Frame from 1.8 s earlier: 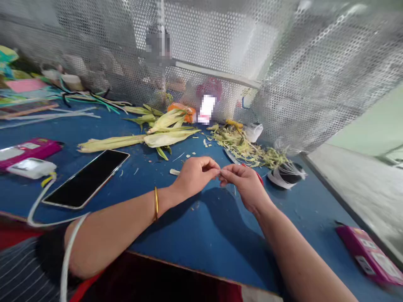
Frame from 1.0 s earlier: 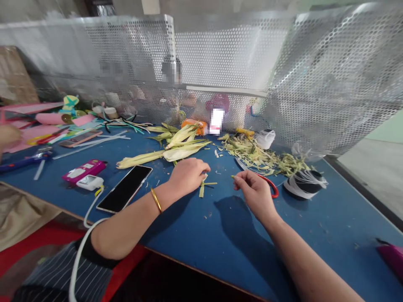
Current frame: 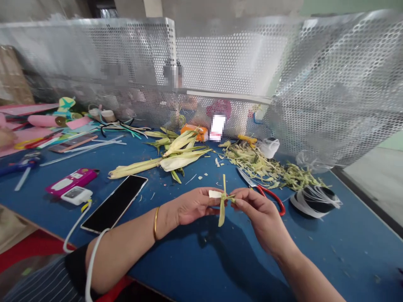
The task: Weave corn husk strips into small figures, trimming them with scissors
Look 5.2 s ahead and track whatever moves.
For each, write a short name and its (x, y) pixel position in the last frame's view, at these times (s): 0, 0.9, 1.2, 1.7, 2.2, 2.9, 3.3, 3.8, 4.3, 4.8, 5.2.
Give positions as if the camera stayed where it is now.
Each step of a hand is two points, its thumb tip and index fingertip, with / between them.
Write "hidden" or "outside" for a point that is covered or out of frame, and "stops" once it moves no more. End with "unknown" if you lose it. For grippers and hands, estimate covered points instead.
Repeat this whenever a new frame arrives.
woven corn husk figure: (224, 197) (222, 202) (224, 202) (226, 206) (228, 207) (222, 200) (227, 204) (229, 212) (231, 211) (228, 209) (225, 210)
left hand: (227, 202)/(229, 199) (230, 200)/(230, 201) (229, 197)/(231, 199) (230, 204)/(236, 204) (233, 204)/(237, 208) (225, 194)/(228, 202) (228, 204)/(233, 206) (228, 207)/(231, 213) (235, 207)/(232, 207) (232, 207)/(226, 201) (231, 204)/(228, 203)
right hand: (235, 198)/(235, 204) (230, 201)/(230, 208) (235, 199)/(233, 203) (231, 203)/(231, 211) (230, 203)/(233, 207) (233, 210)/(221, 205) (230, 208)/(223, 211) (231, 204)/(235, 208) (233, 202)/(235, 196) (232, 202)/(235, 196) (232, 203)/(236, 199)

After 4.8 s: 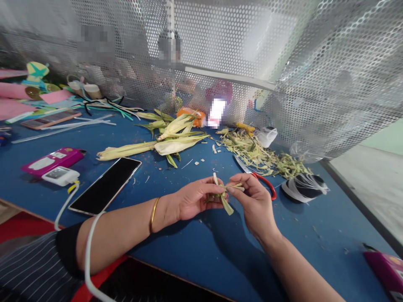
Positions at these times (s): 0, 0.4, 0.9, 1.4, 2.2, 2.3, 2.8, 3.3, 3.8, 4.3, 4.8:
woven corn husk figure: (224, 193) (222, 194) (217, 193) (219, 194) (214, 194) (214, 195) (220, 191) (214, 194) (221, 191) (218, 194) (218, 194)
left hand: (229, 190)/(223, 186) (228, 188)/(225, 187) (221, 186)/(221, 188) (229, 192)/(224, 190) (221, 188)/(220, 190) (224, 191)/(221, 191) (226, 196)/(224, 194) (222, 193)/(221, 193) (232, 195)/(227, 191) (228, 193)/(222, 189) (229, 193)/(224, 191)
right hand: (229, 186)/(232, 180) (229, 187)/(232, 184) (231, 190)/(221, 186) (225, 189)/(227, 197) (229, 191)/(223, 191) (228, 191)/(223, 195) (226, 191)/(232, 199) (228, 191)/(219, 192) (227, 187)/(230, 194) stops

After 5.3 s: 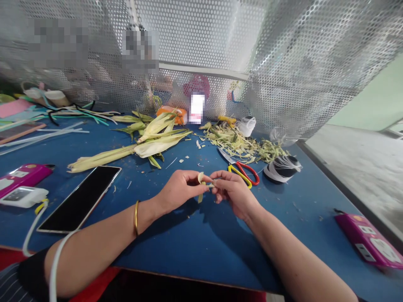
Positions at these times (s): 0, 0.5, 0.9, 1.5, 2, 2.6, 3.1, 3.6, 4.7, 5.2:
woven corn husk figure: (203, 184) (201, 192) (197, 187) (196, 181) (193, 178) (195, 184) (194, 180) (193, 178) (195, 180) (196, 184)
scissors with red and yellow handles: (236, 168) (236, 168) (233, 169) (220, 199) (217, 202) (217, 202) (218, 200) (260, 201) (245, 191) (254, 199)
black spool of white wire: (282, 169) (282, 169) (282, 169) (282, 169) (282, 169) (263, 162) (265, 162) stops
short piece of thin white wire: hidden hidden hidden (247, 176) (241, 174) (230, 172) (216, 170) (218, 170) (216, 168) (221, 167)
left hand: (210, 186)/(212, 183) (212, 191)/(214, 186) (207, 184)/(209, 180) (204, 179)/(207, 175) (201, 174)/(203, 171) (203, 180)/(207, 176) (201, 175)/(205, 171) (200, 174)/(203, 170) (202, 177)/(205, 173) (204, 180)/(207, 176)
right hand: (212, 182)/(211, 179) (217, 173)/(216, 176) (247, 179)/(245, 172) (242, 213)/(228, 195) (246, 171)/(246, 173) (204, 169)/(202, 169) (240, 213)/(229, 195) (258, 204)/(253, 194) (243, 187)/(246, 192) (260, 158)/(279, 149)

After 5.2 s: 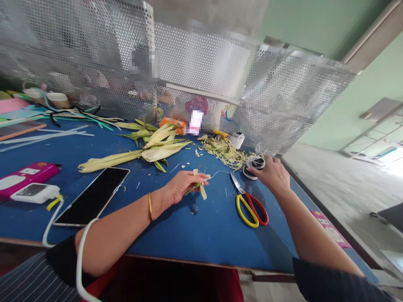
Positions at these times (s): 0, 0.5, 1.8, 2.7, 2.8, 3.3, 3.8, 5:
woven corn husk figure: (200, 185) (199, 183) (204, 182) (204, 184) (205, 184) (198, 178) (199, 176) (204, 181)
black spool of white wire: (254, 167) (267, 178) stops
short piece of thin white wire: (219, 172) (219, 172) (219, 172) (219, 172) (219, 172) (214, 177) (212, 180) (210, 182)
left hand: (207, 181)/(209, 178) (206, 179)/(207, 176) (208, 178)/(208, 179) (210, 179)/(211, 178) (210, 181)/(213, 179) (204, 174)/(204, 171) (204, 173)/(206, 170) (207, 179)/(209, 176)
right hand: (249, 166)/(263, 159) (262, 172)/(272, 171) (211, 177)/(210, 183) (210, 177)/(211, 183) (210, 177)/(210, 183) (215, 179)/(212, 177) (213, 176)/(214, 180) (213, 182)/(211, 187)

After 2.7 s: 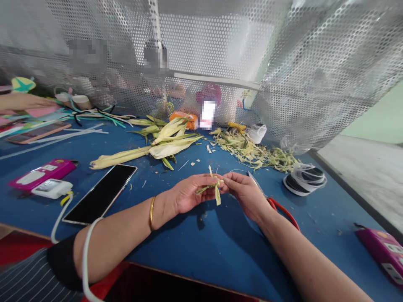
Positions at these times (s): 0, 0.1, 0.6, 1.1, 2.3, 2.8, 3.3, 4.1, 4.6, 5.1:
woven corn husk figure: (215, 185) (216, 186) (208, 177) (209, 175) (215, 182) (216, 187) (215, 187) (213, 190) (215, 185) (221, 190)
short piece of thin white wire: (236, 170) (236, 170) (227, 176) (225, 180) (221, 183) (222, 182) (224, 188) (221, 189) (223, 197) (225, 207)
left hand: (221, 180)/(223, 179) (221, 183)/(225, 180) (215, 173)/(215, 170) (215, 172)/(217, 169) (218, 180)/(221, 176) (222, 184)/(220, 185) (224, 184)/(222, 186) (222, 187)/(218, 189) (223, 192)/(220, 190) (223, 196)/(219, 191)
right hand: (221, 178)/(223, 185) (221, 178)/(222, 184) (228, 178)/(225, 176) (226, 175)/(227, 180) (226, 183)/(224, 189) (227, 180)/(226, 189) (226, 183)/(226, 190) (224, 183)/(225, 189) (222, 183)/(225, 189) (218, 186)/(225, 193)

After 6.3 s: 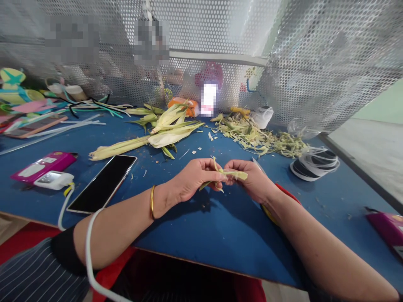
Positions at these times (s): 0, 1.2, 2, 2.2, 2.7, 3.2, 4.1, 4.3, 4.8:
woven corn husk figure: (222, 174) (227, 179) (215, 162) (216, 165) (226, 181) (219, 165) (225, 177) (217, 161) (219, 171)
short piece of thin white wire: (224, 178) (228, 179) (217, 168) (220, 169) (227, 173) (227, 174) (227, 177) (219, 167) hidden
left hand: (229, 179)/(221, 175) (232, 187)/(224, 180) (216, 168)/(213, 165) (217, 171)/(214, 169) (226, 187)/(221, 182) (219, 169)/(215, 166) (226, 181)/(221, 177) (217, 165)/(212, 163) (214, 174)/(215, 175)
right hand: (222, 172)/(226, 175) (224, 171)/(228, 177) (221, 175)/(219, 182) (222, 177)/(217, 185) (232, 167)/(231, 174) (218, 173)/(221, 180) (226, 169)/(229, 176) (218, 173)/(222, 179) (221, 173)/(222, 179)

